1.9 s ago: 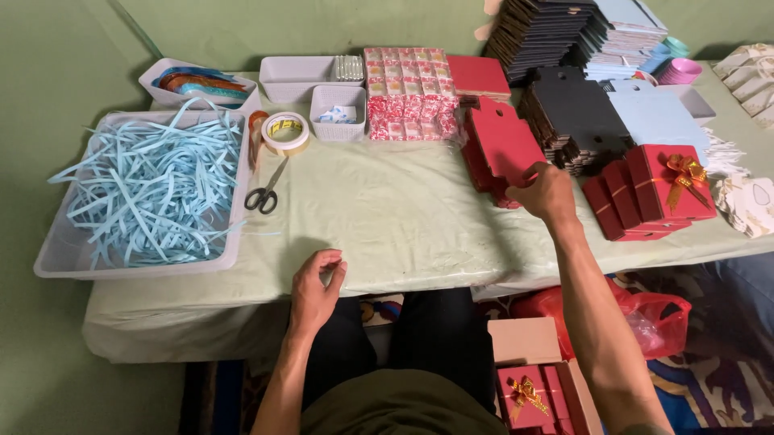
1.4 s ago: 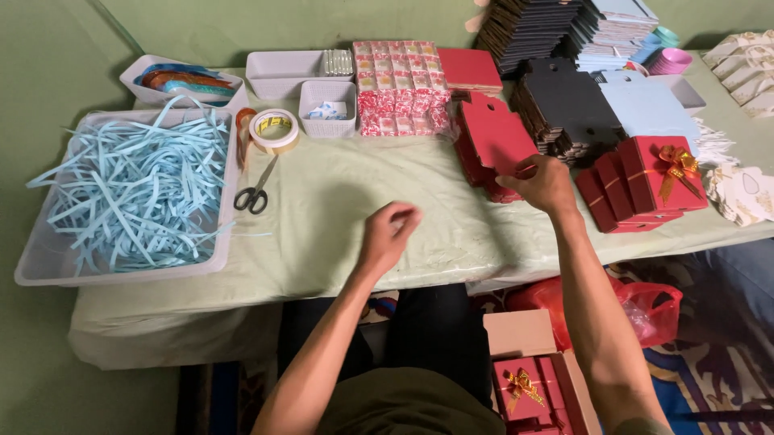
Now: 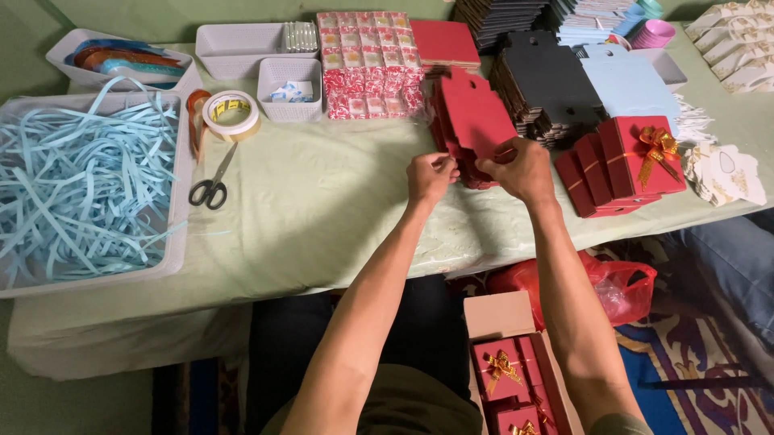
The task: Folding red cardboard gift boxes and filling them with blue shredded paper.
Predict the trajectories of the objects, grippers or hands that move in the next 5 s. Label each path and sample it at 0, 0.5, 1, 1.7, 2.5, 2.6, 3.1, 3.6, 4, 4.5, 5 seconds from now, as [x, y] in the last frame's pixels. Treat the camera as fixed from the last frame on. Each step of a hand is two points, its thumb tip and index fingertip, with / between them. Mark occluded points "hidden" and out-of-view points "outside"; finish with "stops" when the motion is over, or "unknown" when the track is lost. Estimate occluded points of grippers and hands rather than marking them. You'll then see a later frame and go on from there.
red cardboard gift box blank with brown inside: [476, 117] [499, 122] [415, 152] [334, 218] [339, 215] stops
left hand: [454, 158]/[452, 156] [451, 171]/[449, 169] [371, 165]/[381, 165] [298, 220]/[294, 218] [302, 212]/[283, 203] [306, 213]/[287, 200] [314, 210]/[299, 194] [347, 213]/[322, 197] [331, 217]/[323, 201] [315, 193]/[301, 182] [316, 190]/[308, 169]
right hand: [482, 166]/[495, 154] [504, 155]/[515, 145] [484, 204]/[459, 195] [381, 249]/[389, 250] [378, 213]/[383, 202] [369, 215]/[376, 197] [354, 212]/[362, 196] [351, 213]/[356, 196] [352, 215]/[358, 206] [361, 198]/[375, 179] [360, 184]/[362, 160]

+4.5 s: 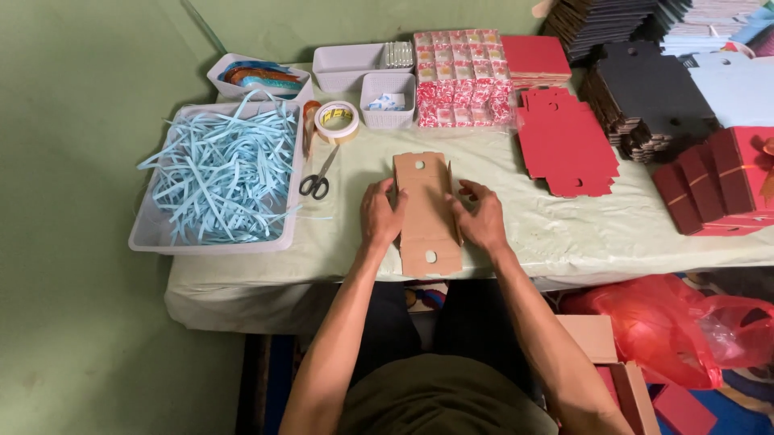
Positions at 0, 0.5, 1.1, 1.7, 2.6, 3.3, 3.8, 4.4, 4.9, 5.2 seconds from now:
right hand: [448, 198]/[461, 182] [447, 186]/[449, 164] [447, 184]/[443, 169] [449, 185]/[442, 175] [441, 188]/[453, 160] [447, 176]/[446, 166] [451, 177]/[448, 173] stops

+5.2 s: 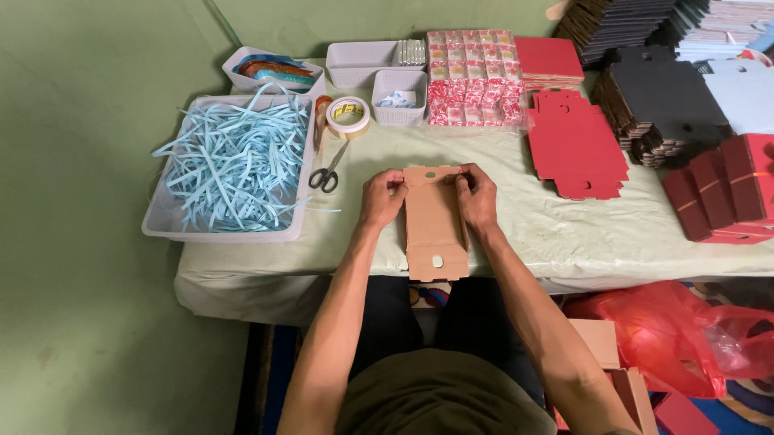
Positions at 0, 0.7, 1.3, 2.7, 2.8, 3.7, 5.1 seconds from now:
right hand: [457, 178]/[453, 175] [457, 181]/[450, 182] [448, 194]/[452, 181] [445, 196]/[453, 179] [444, 196]/[452, 179] [452, 194]/[454, 180] [442, 187]/[450, 179]

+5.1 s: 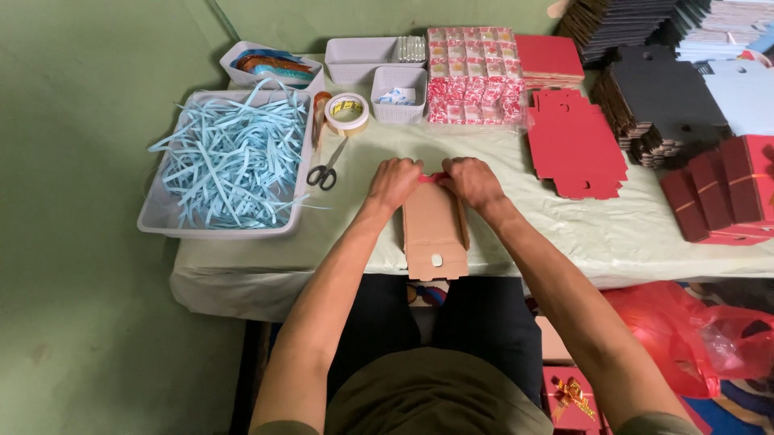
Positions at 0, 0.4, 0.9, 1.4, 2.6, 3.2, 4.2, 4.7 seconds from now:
red cardboard gift box blank with brown inside: [433, 222] [433, 222] [435, 221] [434, 222] [432, 224] [431, 224] [446, 218] [423, 209]
left hand: [413, 177]/[414, 174] [419, 174]/[417, 176] [419, 171]/[415, 179] [413, 175]/[409, 179] [404, 190]/[401, 182] [398, 186]/[398, 188] [407, 222]/[394, 236] [449, 281]/[444, 268]
right hand: [441, 184]/[450, 176] [440, 184]/[448, 176] [442, 178]/[455, 178] [443, 182]/[455, 181] [447, 187]/[451, 179] [447, 187]/[448, 178] [416, 188]/[410, 186] [394, 236]/[385, 243]

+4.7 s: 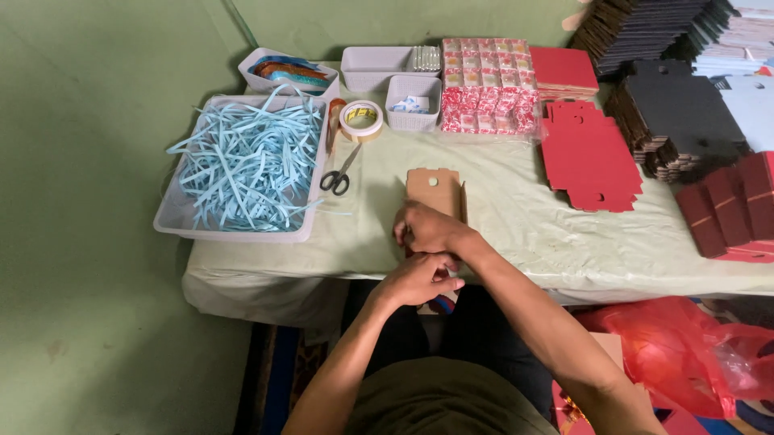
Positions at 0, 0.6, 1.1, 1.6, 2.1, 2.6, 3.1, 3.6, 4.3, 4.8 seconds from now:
left hand: [460, 285]/[455, 272] [410, 195]/[399, 189] [407, 197]/[410, 187] [409, 197]/[412, 194] [407, 189]/[409, 195] [405, 189]/[407, 194] [409, 192]/[405, 193] stops
right hand: [406, 239]/[397, 246] [457, 199]/[465, 183] [457, 199]/[459, 188] [458, 200]/[452, 193] [457, 200]/[457, 188] [460, 206]/[467, 178] [459, 206]/[464, 177] [456, 204]/[456, 193] stops

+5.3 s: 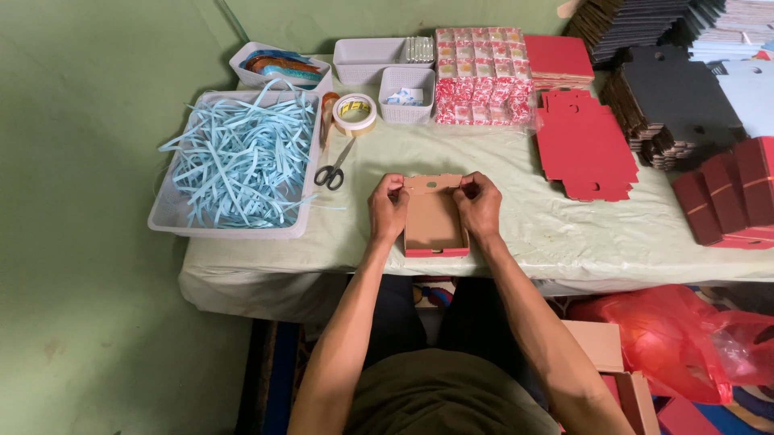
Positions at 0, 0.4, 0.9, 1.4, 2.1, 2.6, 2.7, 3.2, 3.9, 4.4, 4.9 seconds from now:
left hand: [404, 190]/[403, 182] [401, 191]/[407, 187] [404, 193]/[411, 190] [398, 197]/[411, 195] [412, 203]/[416, 195] [411, 201]/[410, 201] [412, 201]/[409, 199] [410, 194]/[412, 192] [412, 184]/[416, 189] [417, 183]/[416, 193] [414, 182]/[412, 194]
right hand: [459, 193]/[460, 187] [459, 192]/[459, 187] [457, 194]/[457, 187] [457, 196]/[452, 187] [456, 202]/[448, 192] [454, 204]/[451, 190] [453, 203]/[450, 191] [452, 202]/[451, 191] [446, 198]/[451, 189] stops

